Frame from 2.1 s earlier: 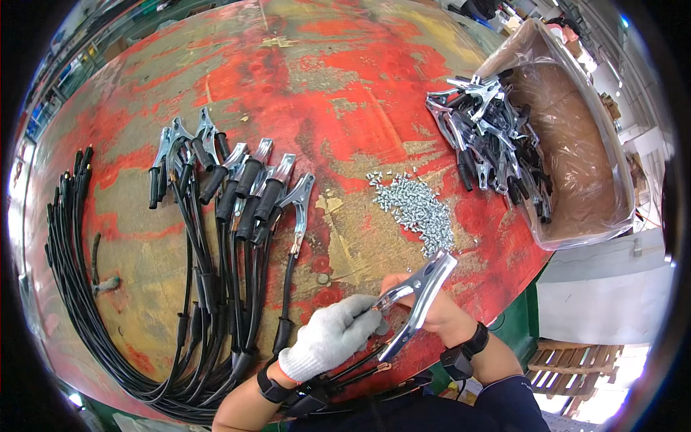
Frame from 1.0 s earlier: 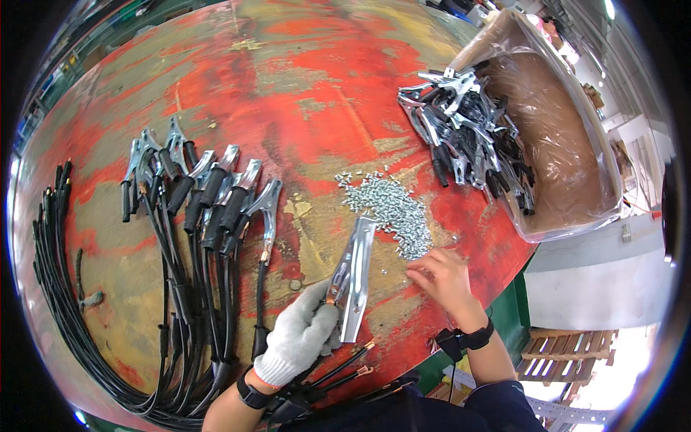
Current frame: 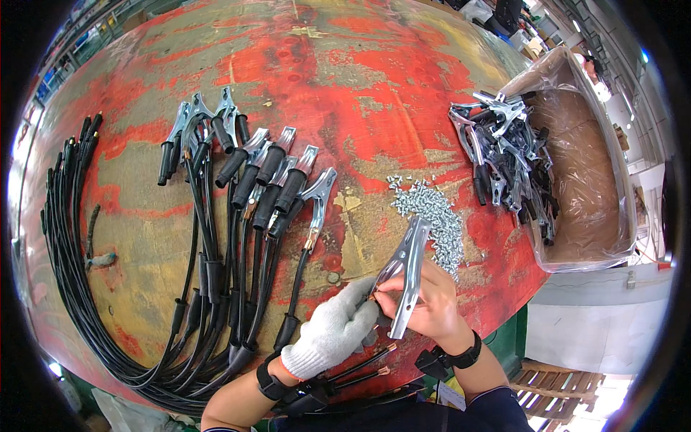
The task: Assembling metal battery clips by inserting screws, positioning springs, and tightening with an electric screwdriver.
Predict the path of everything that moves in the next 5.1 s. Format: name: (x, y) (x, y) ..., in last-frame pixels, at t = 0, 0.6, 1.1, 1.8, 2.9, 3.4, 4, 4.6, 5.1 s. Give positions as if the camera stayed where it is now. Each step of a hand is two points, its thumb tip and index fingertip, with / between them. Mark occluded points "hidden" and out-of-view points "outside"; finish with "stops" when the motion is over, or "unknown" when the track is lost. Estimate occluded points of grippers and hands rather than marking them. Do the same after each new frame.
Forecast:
silver spring battery clamp: (408, 268) (404, 270) (403, 269) (356, 261) (347, 232) (353, 252) (364, 241) (348, 237) (385, 235)
black handle sleeve: hidden hidden hidden hidden hidden (513, 331) (382, 323) (358, 321) (395, 289)
black cable with copper lug: (371, 299) (370, 298) (368, 299) hidden hidden hidden (334, 276) (316, 269) hidden
left hand: (371, 305)/(374, 287) (370, 305)/(374, 287) (368, 304)/(371, 286) (344, 293)/(345, 279) (342, 278)/(338, 257) (326, 277)/(332, 266) (338, 284)/(329, 254) (326, 277)/(323, 245) (347, 276)/(339, 239)
right hand: (383, 294)/(387, 286) (376, 303)/(384, 291) (390, 309)/(387, 291) (487, 303)/(485, 302) (442, 315)/(452, 314) (521, 337)/(522, 327) (394, 338)/(385, 314) (366, 347)/(366, 316) (374, 306)/(373, 283)

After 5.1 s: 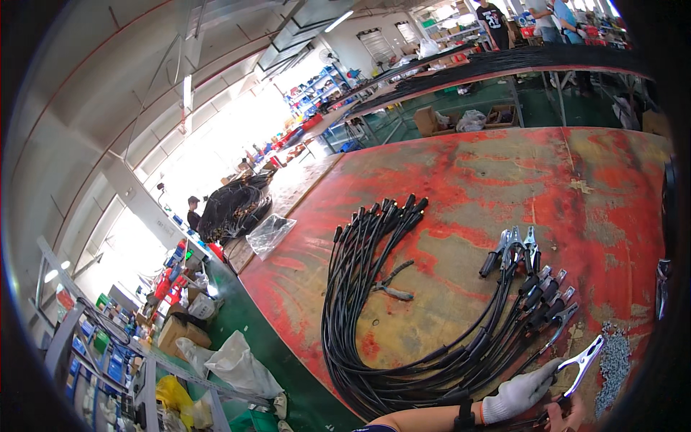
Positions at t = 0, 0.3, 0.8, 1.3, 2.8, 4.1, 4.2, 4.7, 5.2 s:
silver spring battery clamp: (584, 361) (591, 367) (591, 363) (581, 345) (570, 318) stops
black handle sleeve: (565, 405) (578, 400) (579, 397) (561, 391) (560, 353) stops
left hand: (547, 382)/(558, 355) (552, 386)/(566, 358) (552, 386)/(568, 354) (529, 380)/(536, 365) (532, 421)/(531, 411) (546, 411)/(557, 396) (544, 415)/(553, 400) stops
right hand: (548, 407)/(557, 395) (567, 397)/(566, 394) (570, 394)/(572, 387) (576, 411)/(579, 401) unknown

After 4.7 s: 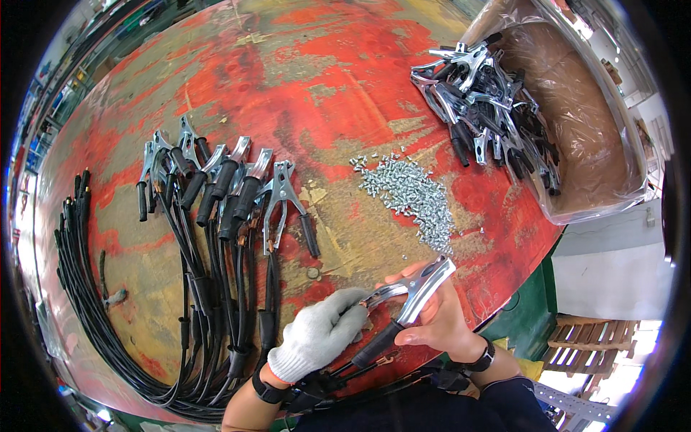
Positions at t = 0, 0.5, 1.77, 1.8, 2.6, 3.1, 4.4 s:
silver battery clamp with black grip: (413, 298) (414, 298) (381, 272) (384, 274) (416, 291) (421, 291) (276, 238)
black cable with copper lug: (362, 306) (362, 305) (352, 290) (354, 292) (368, 303) (368, 303) hidden
left hand: (361, 310)/(361, 293) (361, 307)/(361, 290) (349, 294)/(355, 288) (351, 297)/(355, 290) (364, 310)/(368, 296) (363, 309)/(364, 278) (284, 275)/(292, 260)
right hand: (392, 347)/(407, 271) (394, 345)/(405, 272) (418, 239)/(425, 238) (419, 239)/(426, 238) (381, 293)/(372, 284) (399, 281)/(388, 280) (370, 266)/(371, 258)

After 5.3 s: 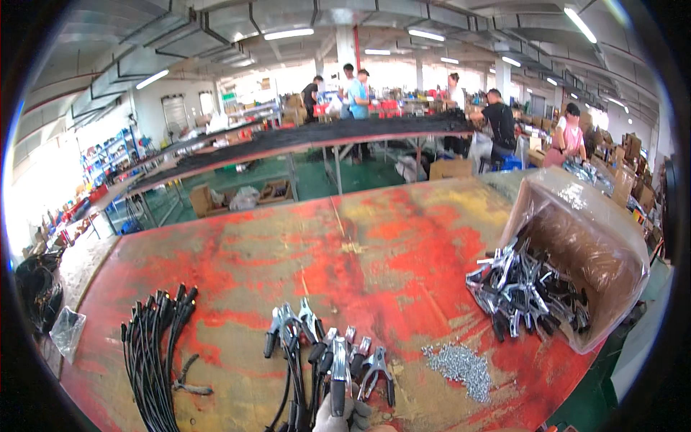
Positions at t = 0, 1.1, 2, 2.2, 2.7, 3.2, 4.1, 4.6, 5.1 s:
silver battery clamp with black grip: (339, 370) (358, 368) (374, 380) (385, 382) (405, 383) (410, 386) (400, 386) stops
black cable with copper lug: hidden hidden hidden (371, 402) (382, 406) (385, 408) hidden hidden hidden
left hand: (349, 398)/(358, 400) (360, 394)/(366, 396) (365, 403)/(370, 393) (371, 403)/(373, 393) (382, 408)/(379, 393) (385, 412)/(383, 397) (385, 407)/(386, 397) stops
right hand: outside (415, 400)/(417, 396) (391, 404)/(391, 401) (394, 403)/(394, 402) (407, 397)/(405, 387) (397, 405)/(391, 395) (386, 409)/(387, 399) (394, 404)/(387, 391) (394, 404)/(391, 394)

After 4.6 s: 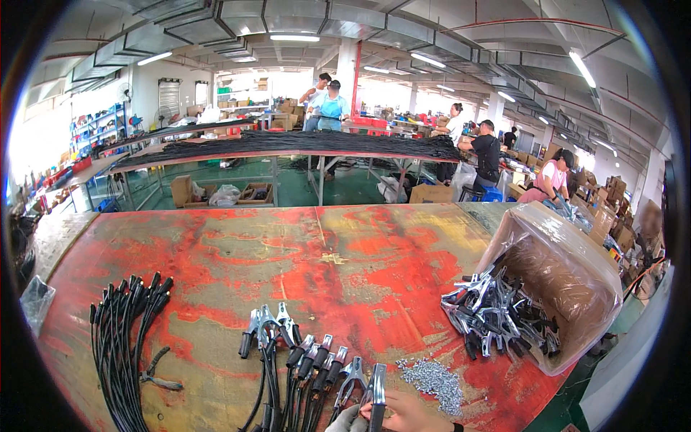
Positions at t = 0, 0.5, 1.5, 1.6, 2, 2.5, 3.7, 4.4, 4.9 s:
silver battery clamp with black grip: (378, 395) (378, 396) (368, 397) (366, 399) (387, 400) (388, 405) (394, 406) (394, 405) (359, 391)
black cable with copper lug: hidden hidden hidden hidden hidden (365, 424) (367, 424) (366, 423) (338, 413)
left hand: (362, 417)/(364, 407) (362, 419)/(366, 410) (355, 420)/(355, 410) (355, 422)/(356, 413) (367, 421)/(364, 408) (364, 427)/(362, 411) (366, 427)/(364, 411) (365, 426)/(364, 410) (344, 415)/(343, 405)
right hand: (376, 417)/(369, 404) (376, 417)/(374, 407) (373, 425)/(373, 406) (372, 424)/(370, 408) (370, 417)/(375, 406) (371, 421)/(373, 411) (370, 422)/(371, 413) (368, 421)/(370, 410) (436, 400)/(437, 392)

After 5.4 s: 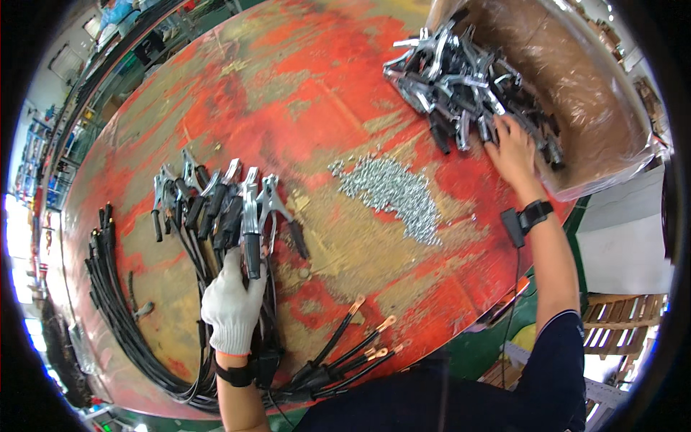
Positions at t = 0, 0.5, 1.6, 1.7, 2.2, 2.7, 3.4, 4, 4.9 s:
silver battery clamp with black grip: (488, 121) (495, 139) (401, 285) (399, 291) (398, 300) (394, 294) (387, 273) (385, 271) (388, 296)
black cable with copper lug: (347, 321) (347, 315) (359, 301) (361, 303) (363, 304) (363, 297) hidden hidden hidden
left hand: (256, 273)/(236, 256) (350, 328)/(330, 323) (354, 306)/(350, 281) (359, 308)/(359, 284) (357, 311)/(363, 298) (357, 303)/(361, 291) (362, 301)/(364, 282) (360, 298)/(363, 289) (363, 304)/(366, 286)
right hand: (492, 147)/(498, 117) (499, 163)/(506, 134) (411, 276)/(400, 256) (404, 289)/(392, 264) (396, 302)/(385, 273) (392, 298)/(381, 268) (382, 278)/(374, 261) (381, 275)/(374, 257) (388, 293)/(383, 267)

